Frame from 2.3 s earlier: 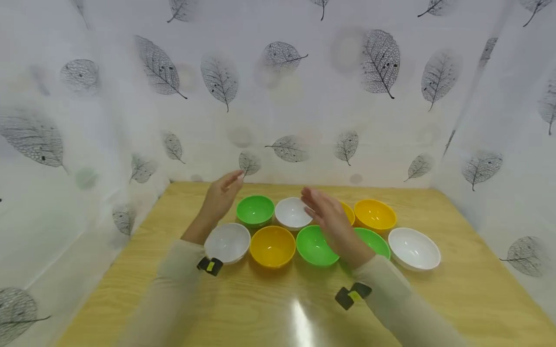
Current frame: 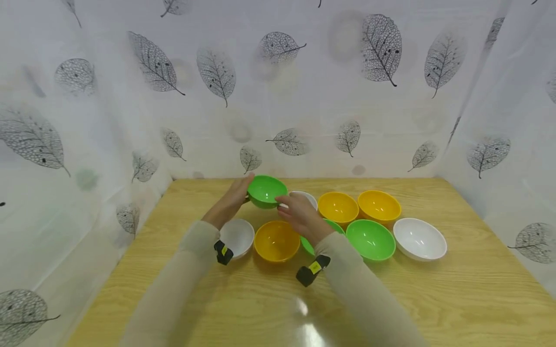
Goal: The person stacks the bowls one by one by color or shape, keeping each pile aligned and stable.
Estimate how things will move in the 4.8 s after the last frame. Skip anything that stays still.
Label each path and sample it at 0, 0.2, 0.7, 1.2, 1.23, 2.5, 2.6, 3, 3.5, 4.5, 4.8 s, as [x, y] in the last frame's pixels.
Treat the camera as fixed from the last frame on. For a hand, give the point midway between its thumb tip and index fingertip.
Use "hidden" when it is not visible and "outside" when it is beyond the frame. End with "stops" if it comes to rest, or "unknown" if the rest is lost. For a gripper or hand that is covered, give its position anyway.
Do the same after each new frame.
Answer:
green plastic bowl: [267, 192] [277, 195] [291, 192] [302, 203] [302, 203] [313, 283] [314, 286] [314, 294] stops
left hand: [258, 180] [262, 180] [269, 184] [281, 203] [281, 204] [296, 285] [298, 288] [297, 298] [296, 300] [293, 227] [296, 198]
right hand: [281, 197] [287, 201] [302, 200] [315, 209] [316, 210] [328, 283] [327, 287] [327, 297] [328, 296] [357, 242] [366, 223]

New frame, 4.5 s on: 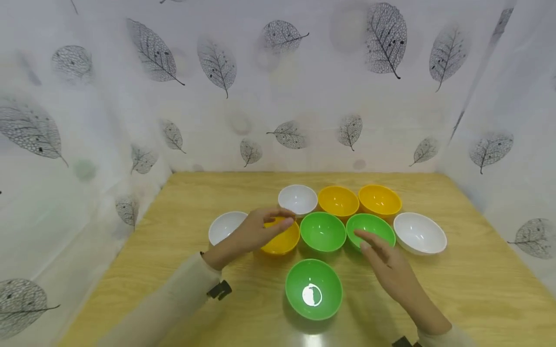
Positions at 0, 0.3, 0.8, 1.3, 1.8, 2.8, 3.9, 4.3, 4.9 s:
green plastic bowl: [323, 233] [323, 233] [323, 233] [323, 233] [323, 231] [331, 216] [328, 235] [326, 251] [323, 267]
left hand: [294, 220] [297, 192] [309, 204] [310, 210] [314, 211] [315, 216] [313, 235] [306, 249] [305, 266]
right hand: [358, 236] [367, 217] [355, 227] [349, 234] [348, 237] [355, 229] [346, 244] [347, 257] [342, 273]

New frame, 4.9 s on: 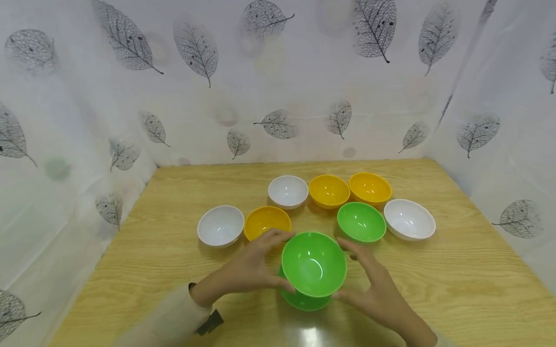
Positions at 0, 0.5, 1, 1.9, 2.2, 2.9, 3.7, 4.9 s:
green plastic bowl: [314, 264] [308, 275] [308, 278] [306, 278] [313, 283] stops
left hand: [297, 261] [291, 274] [291, 278] [291, 276] [291, 252] [322, 173] [329, 202] [353, 208]
right hand: [333, 267] [328, 277] [325, 278] [326, 279] [338, 268] [400, 225] [391, 227] [380, 224]

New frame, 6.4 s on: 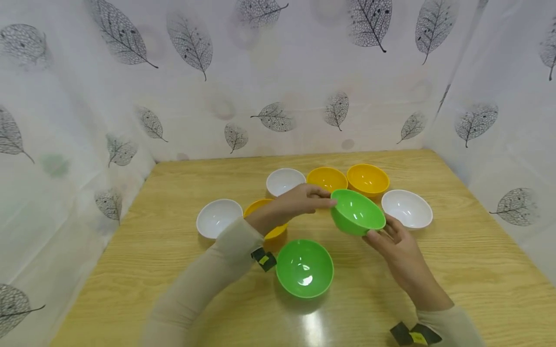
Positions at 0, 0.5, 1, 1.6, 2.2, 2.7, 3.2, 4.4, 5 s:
green plastic bowl: [358, 212] [339, 220] [323, 232] [308, 252] [304, 263] [305, 265] [303, 266] stops
left hand: [335, 202] [322, 213] [308, 225] [293, 248] [289, 263] [289, 265] [287, 264] [241, 233] [244, 226]
right hand: [374, 221] [358, 225] [345, 236] [329, 256] [322, 266] [321, 268] [321, 268] [289, 186] [278, 199]

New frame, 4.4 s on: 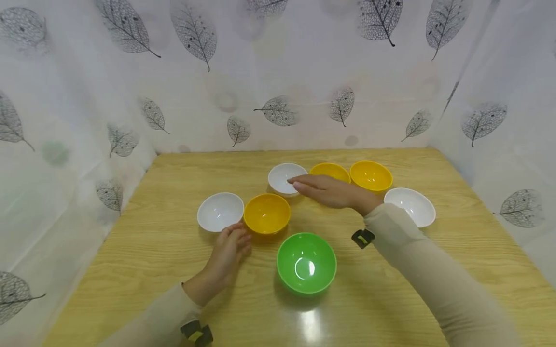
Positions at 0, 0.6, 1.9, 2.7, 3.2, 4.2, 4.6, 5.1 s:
yellow plastic bowl: [267, 215] [267, 215] [271, 202] [280, 198] [298, 217] [317, 247] [314, 253] [310, 259]
left hand: [243, 228] [245, 221] [250, 206] [259, 211] [273, 218] [294, 242] [293, 249] [290, 254]
right hand: [292, 183] [280, 195] [286, 189] [298, 198] [321, 213] [337, 247] [333, 254] [328, 260]

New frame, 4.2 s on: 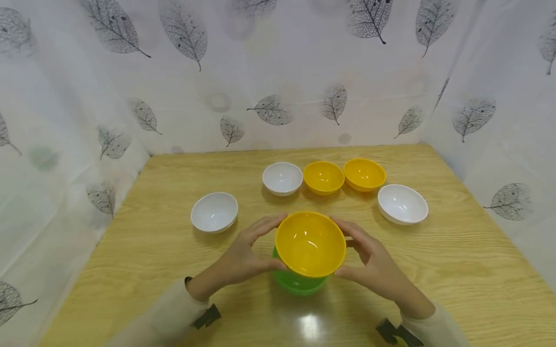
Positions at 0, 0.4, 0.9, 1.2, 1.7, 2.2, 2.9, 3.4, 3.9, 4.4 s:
yellow plastic bowl: [310, 245] [308, 251] [304, 258] [303, 259] stops
left hand: [288, 241] [287, 247] [284, 253] [285, 256] [284, 256] [284, 256] [260, 196] [268, 129] [299, 118] [304, 139]
right hand: [331, 245] [327, 252] [322, 258] [321, 260] [318, 263] [318, 262] [344, 240] [364, 204] [361, 190] [357, 191]

